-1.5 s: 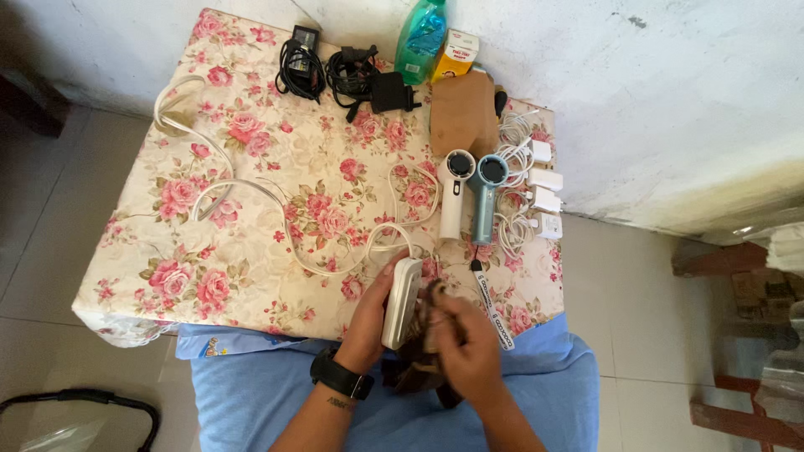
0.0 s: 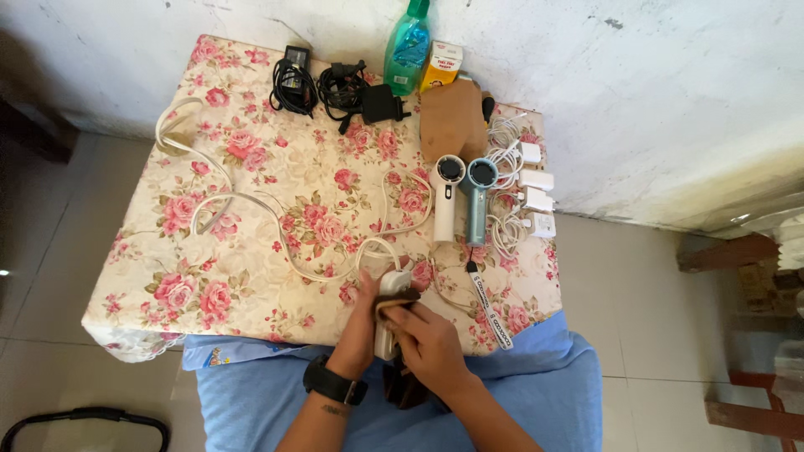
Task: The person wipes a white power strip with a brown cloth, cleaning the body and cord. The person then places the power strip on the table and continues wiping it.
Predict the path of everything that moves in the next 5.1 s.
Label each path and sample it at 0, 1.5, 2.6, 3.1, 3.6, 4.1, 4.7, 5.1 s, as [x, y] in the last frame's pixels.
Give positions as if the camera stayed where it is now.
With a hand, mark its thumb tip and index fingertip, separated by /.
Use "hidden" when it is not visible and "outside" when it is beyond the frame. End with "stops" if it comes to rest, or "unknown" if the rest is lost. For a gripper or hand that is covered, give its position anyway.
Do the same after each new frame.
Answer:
white power strip with cord: [391, 316] [399, 323] [350, 294] [351, 288] [364, 319] [360, 322] [363, 326] [350, 306]
brown striped cloth: [403, 362] [444, 331] [394, 326] [379, 315] [393, 368] [381, 378] [386, 377] [382, 367]
left hand: [364, 273]/[405, 263] [400, 287]/[412, 283] [328, 274]/[355, 253] [333, 276]/[358, 253] [341, 272]/[371, 253] [336, 272]/[383, 255] [337, 274]/[381, 260] [318, 262]/[347, 258]
right hand: [394, 326]/[386, 309] [467, 254]/[453, 261] [359, 345]/[362, 298] [374, 316]/[364, 296] [385, 314]/[381, 307] [365, 312]/[359, 282] [367, 304]/[361, 281] [390, 355]/[372, 342]

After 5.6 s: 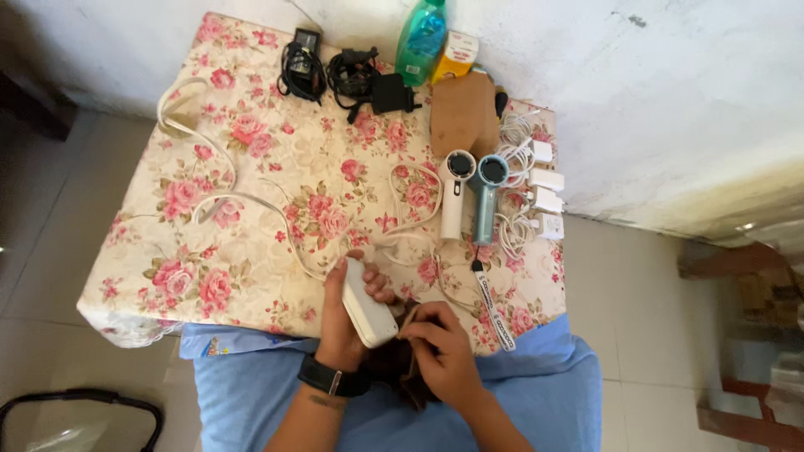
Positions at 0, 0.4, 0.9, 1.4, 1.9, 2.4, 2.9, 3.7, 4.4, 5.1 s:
white power strip with cord: [368, 305] [366, 302] [378, 313] [376, 321] [391, 311] [397, 302] [395, 302] [383, 304] [364, 277] [387, 323]
brown striped cloth: [398, 360] [396, 361] [399, 370] [404, 374] [411, 368] [412, 355] [409, 359] [408, 366] [395, 379] [404, 364]
left hand: [340, 260]/[358, 255] [339, 258]/[369, 237] [357, 269]/[393, 257] [359, 271]/[394, 260] [378, 273]/[409, 264] [389, 284]/[404, 264] [382, 274]/[403, 262] [379, 274]/[395, 253] [377, 274]/[362, 245] [375, 270]/[400, 275]
right hand: [407, 332]/[402, 328] [395, 340]/[391, 329] [401, 308]/[392, 288] [397, 299]/[388, 277] [412, 299]/[412, 274] [412, 300]/[410, 278] [410, 307]/[404, 282] [401, 303]/[396, 290] [388, 325]/[372, 331] [395, 324]/[395, 304]

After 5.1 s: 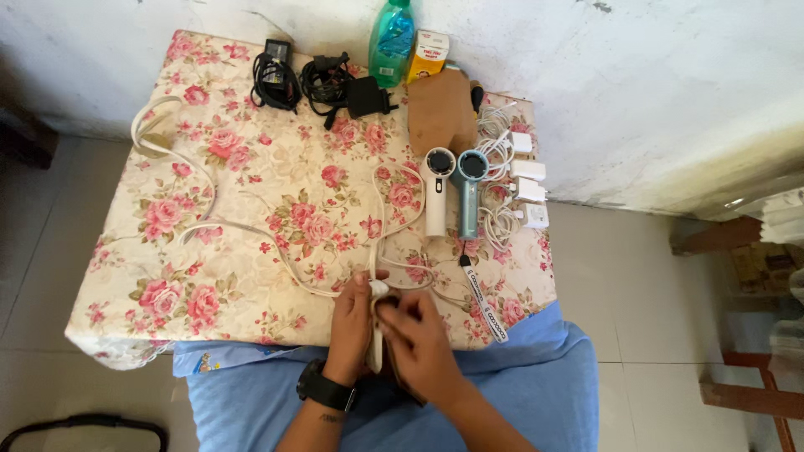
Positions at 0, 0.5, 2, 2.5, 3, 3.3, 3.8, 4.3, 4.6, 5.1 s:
white power strip with cord: [376, 326] [378, 310] [385, 314] [381, 322] [383, 305] [384, 304] [378, 316] [375, 321] [378, 329] [377, 302]
brown striped cloth: [393, 367] [387, 369] [414, 348] [410, 360] [386, 355] [381, 364] [398, 352] [395, 351] [393, 354] [379, 368]
left hand: [359, 275]/[385, 277] [356, 267]/[383, 273] [376, 276]/[393, 265] [373, 278]/[392, 262] [370, 279]/[387, 264] [364, 276]/[383, 261] [365, 279]/[382, 264] [366, 284]/[386, 269] [373, 283]/[392, 268] [351, 268]/[372, 257]
right hand: [381, 327]/[380, 308] [392, 350]/[387, 335] [400, 290]/[407, 284] [391, 295]/[396, 283] [379, 319]/[381, 305] [382, 339]/[376, 315] [394, 302]/[395, 283] [392, 304]/[393, 281] [390, 307]/[391, 286] [383, 353]/[383, 332]

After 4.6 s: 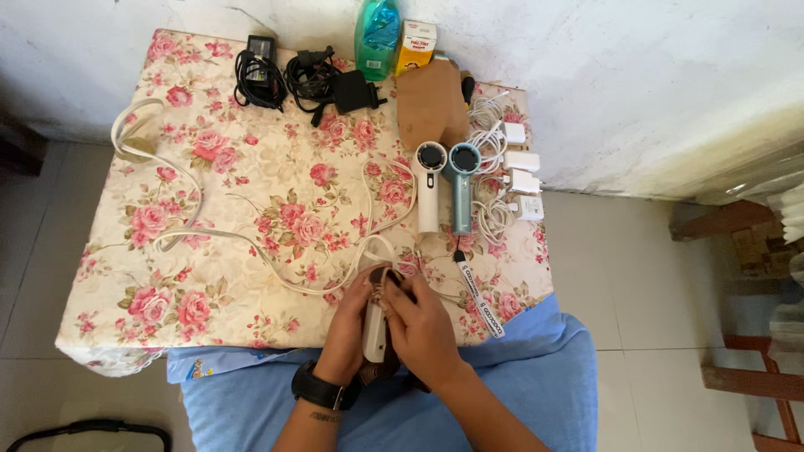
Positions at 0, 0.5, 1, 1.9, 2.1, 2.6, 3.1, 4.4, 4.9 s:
white power strip with cord: [374, 326] [373, 300] [371, 303] [365, 297] [361, 296] [368, 304] [371, 306] [370, 302] [400, 340]
brown striped cloth: [388, 352] [375, 366] [371, 369] [366, 370] [370, 368] [389, 364] [388, 367] [365, 363] [435, 356]
left hand: [368, 281]/[388, 265] [346, 266]/[368, 254] [344, 270]/[364, 256] [332, 261]/[371, 259] [328, 263]/[366, 257] [343, 268]/[377, 265] [346, 265]/[379, 265] [343, 272]/[368, 264] [401, 296]/[402, 260]
right hand: [385, 304]/[385, 283] [379, 351]/[379, 330] [382, 357]/[376, 334] [380, 363]/[358, 346] [391, 360]/[368, 346] [410, 331]/[394, 307] [411, 344]/[398, 319] [383, 356]/[356, 335] [439, 303]/[429, 301]

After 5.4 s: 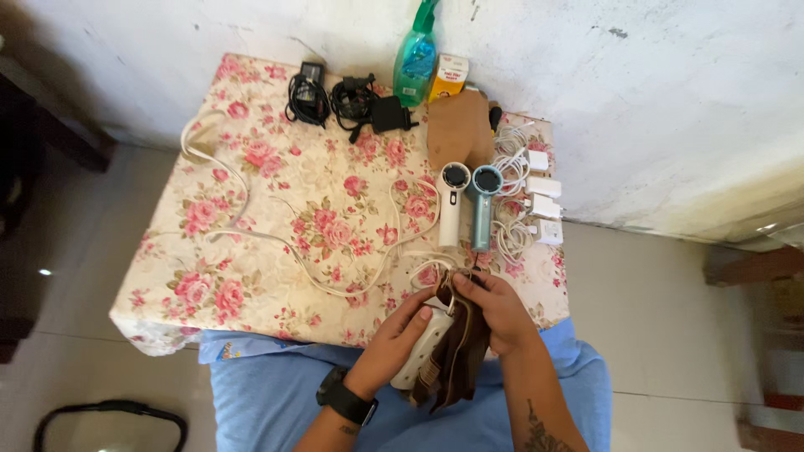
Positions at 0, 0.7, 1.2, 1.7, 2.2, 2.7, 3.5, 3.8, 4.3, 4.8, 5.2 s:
white power strip with cord: [422, 345] [428, 366] [422, 357] [548, 306] [448, 343] [431, 327] [451, 347] [440, 333] [435, 347] [429, 398] [423, 423]
brown striped cloth: [455, 348] [464, 354] [465, 370] [585, 362] [484, 367] [457, 354] [481, 359] [473, 357] [464, 357] [477, 350] [490, 331]
left hand: [429, 309]/[439, 288] [432, 332]/[426, 307] [287, 214]/[301, 215] outside/[10, 166] [193, 156]/[211, 153] [295, 232]/[313, 232] [466, 373]/[464, 335] [458, 344]/[447, 324] [463, 351]/[440, 335] [451, 401]/[433, 380] [436, 434]/[422, 417]
right hand: [459, 276]/[447, 276] [470, 277]/[452, 285] [482, 309]/[461, 298] [589, 285]/[570, 284] [526, 297]/[504, 317] [479, 285]/[454, 287] [499, 276]/[477, 276] [488, 280]/[470, 274] [461, 284]/[448, 284] [496, 271]/[475, 278] [557, 255]/[536, 255]

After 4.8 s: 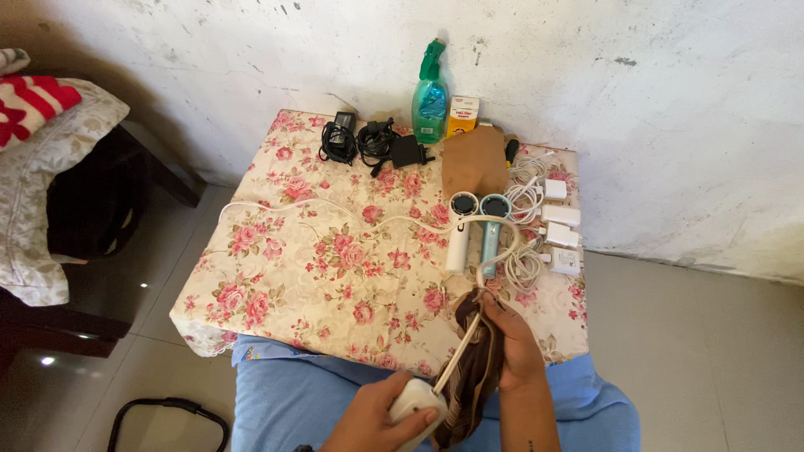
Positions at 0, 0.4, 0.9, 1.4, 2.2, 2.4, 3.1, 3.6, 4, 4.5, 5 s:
white power strip with cord: [416, 409] [412, 435] [389, 410] [388, 360] [435, 395] [437, 403] [424, 377] [474, 394] [460, 391] [427, 385] [420, 387]
brown striped cloth: [470, 370] [488, 355] [482, 352] [449, 368] [471, 356] [478, 357] [484, 347] [481, 341] [482, 346] [462, 350] [462, 351]
left hand: [434, 414]/[423, 395] [426, 449]/[418, 433] [401, 402]/[402, 386] [386, 320]/[398, 320] [454, 389]/[435, 377] [454, 405]/[438, 385] [430, 393]/[428, 367] [363, 286]/[377, 274] [270, 250]/[284, 234] [136, 137]/[40, 68] [432, 48]/outside
right hand: [491, 294]/[471, 301] [555, 281]/[537, 282] [535, 285]/[516, 277] [446, 321]/[439, 311] [475, 300]/[464, 306] [499, 296]/[486, 299] [524, 301]/[518, 284] [503, 312]/[506, 290] [490, 317]/[497, 301] [459, 322]/[460, 307] [464, 316]/[465, 300]

